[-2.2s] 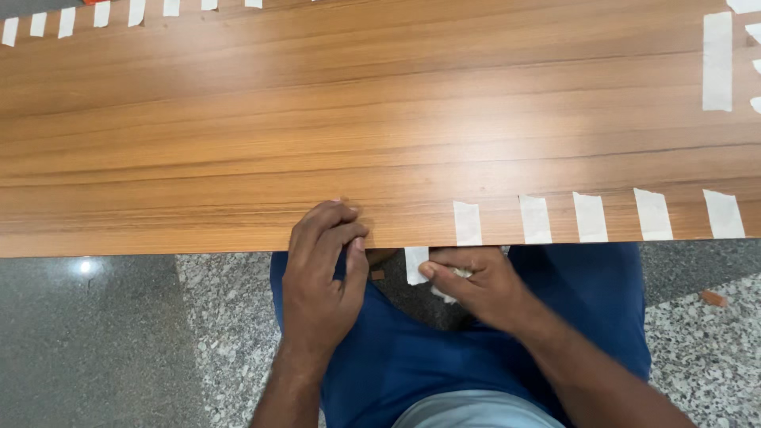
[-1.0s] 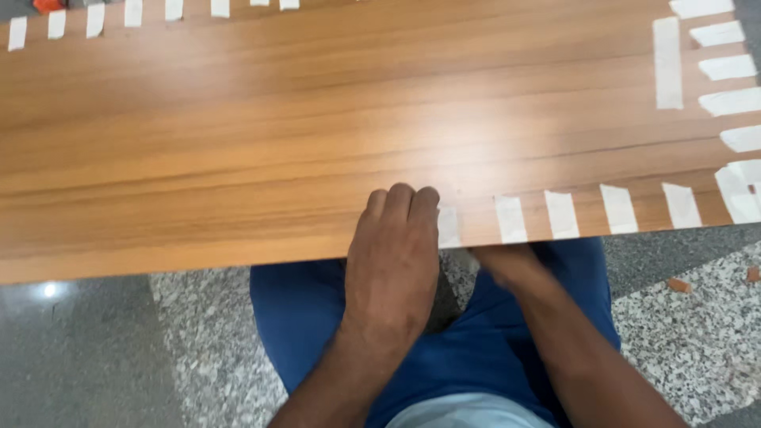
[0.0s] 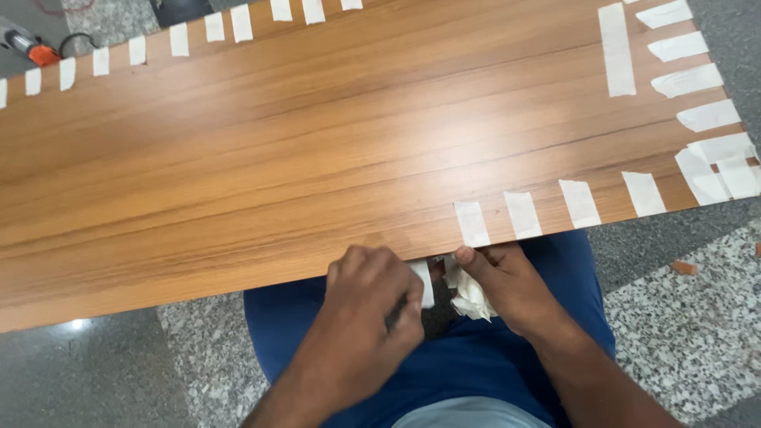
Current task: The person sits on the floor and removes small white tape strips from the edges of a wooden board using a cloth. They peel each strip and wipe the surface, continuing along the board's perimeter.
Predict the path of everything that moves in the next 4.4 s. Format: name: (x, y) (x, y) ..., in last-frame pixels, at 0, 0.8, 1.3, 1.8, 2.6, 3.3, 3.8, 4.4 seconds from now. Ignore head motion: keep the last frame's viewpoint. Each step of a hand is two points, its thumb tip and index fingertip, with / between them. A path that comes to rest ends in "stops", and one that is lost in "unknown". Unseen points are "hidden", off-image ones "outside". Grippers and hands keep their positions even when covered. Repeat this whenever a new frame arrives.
crumpled wad of white tape: (471, 296) (496, 254) (506, 293) (521, 297) (545, 302) (514, 261) (551, 240) (566, 291)
white tape strip: (472, 224) (471, 221) (471, 278) hidden hidden hidden hidden hidden
white tape strip: (522, 214) (522, 214) (522, 214) (522, 214) (524, 239) (508, 288) hidden hidden
left hand: (414, 312)/(412, 300) (445, 219)/(447, 209) (465, 318)/(471, 302) (476, 221)/(481, 203) (507, 229)/(499, 225) (525, 315)/(518, 299) (531, 193)/(535, 194) (559, 218)/(541, 216)
right hand: (459, 247)/(441, 256) (501, 204)/(497, 202) (501, 254)/(474, 262) (484, 211)/(493, 185) (560, 265)/(531, 274) (499, 257)/(490, 246) (582, 190)/(567, 182) (600, 235)/(544, 255)

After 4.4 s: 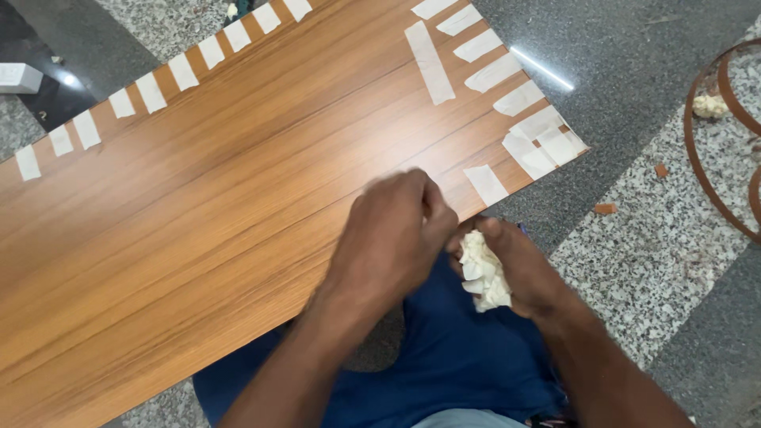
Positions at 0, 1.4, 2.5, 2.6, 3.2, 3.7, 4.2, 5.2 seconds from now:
crumpled wad of white tape: (484, 273) (517, 230) (504, 256) (508, 246) (521, 266) (536, 262) (557, 259) (558, 218)
white tape strip: (526, 155) (526, 155) (526, 155) (526, 155) (526, 155) (534, 173) (542, 207) (537, 203)
left hand: (440, 216)/(427, 218) (458, 194)/(460, 184) (468, 204)/(470, 191) (485, 185)/(485, 171) (497, 146)/(504, 135) (514, 152)/(498, 149) (550, 265)/(561, 240) (507, 155)/(523, 134)
right hand: (492, 213)/(459, 245) (511, 228)/(508, 197) (485, 209)/(475, 208) (500, 204)/(490, 187) (520, 218)/(496, 210) (551, 215)/(532, 238) (548, 201)/(514, 214) (542, 219)/(542, 219)

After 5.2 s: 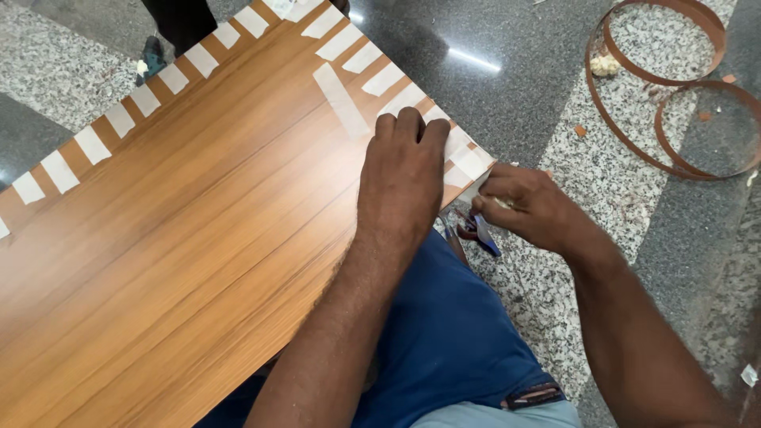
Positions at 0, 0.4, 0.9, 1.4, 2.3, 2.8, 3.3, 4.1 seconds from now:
crumpled wad of white tape: (497, 202) (501, 215) (506, 232) (534, 161) (519, 203) (537, 227) (501, 191) (497, 235)
white tape strip: (471, 193) (478, 190) (489, 186) (500, 171) (492, 183) (490, 207) hidden hidden
left hand: (430, 154)/(440, 132) (434, 153)/(435, 133) (450, 225)/(449, 143) (442, 215)/(446, 146) (445, 214)/(444, 149) (440, 213)/(445, 144) (441, 212)/(444, 147) (461, 158)/(466, 139)
right hand: (482, 206)/(483, 206) (486, 173)/(487, 167) (504, 192)/(482, 184) (525, 121)/(523, 127) (531, 162)/(520, 168) (514, 228)/(522, 232) (482, 190)/(489, 181) (504, 182)/(497, 144)

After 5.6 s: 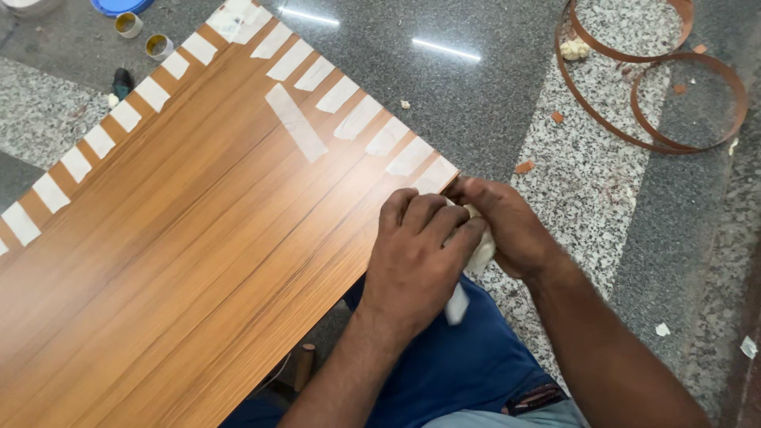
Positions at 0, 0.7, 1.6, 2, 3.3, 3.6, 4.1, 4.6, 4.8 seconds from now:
crumpled wad of white tape: (479, 244) (475, 229) (458, 223) (459, 233) (454, 213) (466, 213) (451, 216) (488, 190) (487, 179)
white tape strip: (435, 177) (435, 177) (435, 177) (435, 177) (435, 177) (435, 177) (448, 157) (453, 162) (458, 155)
left hand: (466, 244)/(479, 221) (376, 214)/(377, 205) (380, 212)/(380, 200) (378, 209)/(378, 198) (375, 217)/(375, 205) (415, 194)/(409, 182) (427, 198)/(417, 164) (411, 180)/(421, 149) (456, 152)/(435, 127)
right hand: (470, 179)/(440, 196) (475, 192)/(459, 171) (455, 173)/(438, 186) (445, 181)/(430, 183) (442, 170)/(436, 164) (454, 171)/(444, 164) (441, 169)/(427, 168) (468, 154)/(457, 141) (447, 171)/(445, 152)

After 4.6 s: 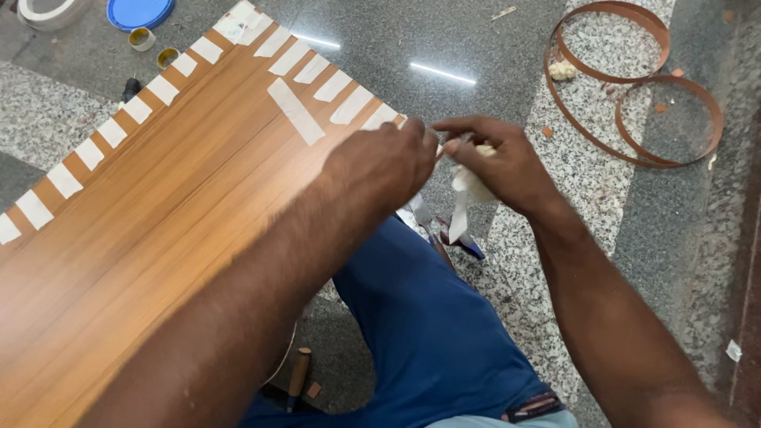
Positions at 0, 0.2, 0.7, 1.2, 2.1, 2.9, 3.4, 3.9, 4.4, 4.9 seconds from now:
crumpled wad of white tape: (473, 178) (471, 167) (465, 190) (444, 213) (468, 232) (497, 185) (451, 197) (424, 237) (455, 190) (438, 124)
white tape strip: (439, 147) (444, 143) (455, 135) hidden hidden hidden hidden hidden hidden hidden
white tape strip: (397, 138) (397, 138) (397, 138) (397, 138) (397, 138) (497, 138) (444, 135) hidden hidden hidden
white tape strip: (380, 117) (380, 117) (380, 117) (380, 117) (380, 117) (380, 117) (380, 117) (396, 127) (390, 126) (385, 125)
left hand: (403, 167)/(412, 140) (442, 140)/(424, 120) (380, 117)/(389, 95) (368, 145)/(374, 123) (389, 204)/(394, 179) (408, 158)/(403, 139) (375, 106)/(385, 83) (372, 158)/(379, 145) (377, 140)/(378, 128) (353, 139)/(356, 139)
right hand: (454, 145)/(444, 134) (435, 159)/(434, 144) (444, 137)/(438, 147) (437, 170)/(425, 169) (463, 196)/(449, 173) (488, 165)/(474, 152) (435, 145)/(422, 157) (412, 187)/(394, 186) (456, 148)/(450, 148) (402, 141)/(399, 118)

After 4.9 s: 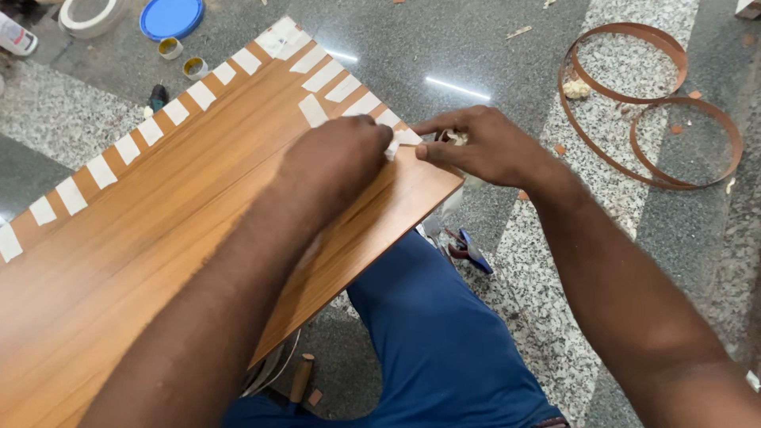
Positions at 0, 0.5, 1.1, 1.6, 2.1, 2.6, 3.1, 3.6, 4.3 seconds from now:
wooden board: (214, 231) (214, 231) (214, 231) (194, 255) (123, 327) (110, 351) (150, 289) (148, 288) (197, 299)
crumpled wad of white tape: (455, 139) (459, 143) (431, 132) (422, 235) (458, 106) hidden hidden hidden (218, 62)
left hand: (374, 150)/(376, 150) (376, 153)/(377, 147) (384, 140)/(380, 124) (342, 311)/(311, 238) (270, 394)/(195, 353) outside outside outside (92, 411)/outside
right hand: (420, 154)/(418, 132) (424, 155)/(424, 135) (402, 138)/(412, 133) (415, 178)/(406, 175) (448, 79)/(436, 92) (449, 109)/(457, 130) (454, 143)/(457, 146) (393, 97)/(395, 99) (193, 56)/(167, 39)

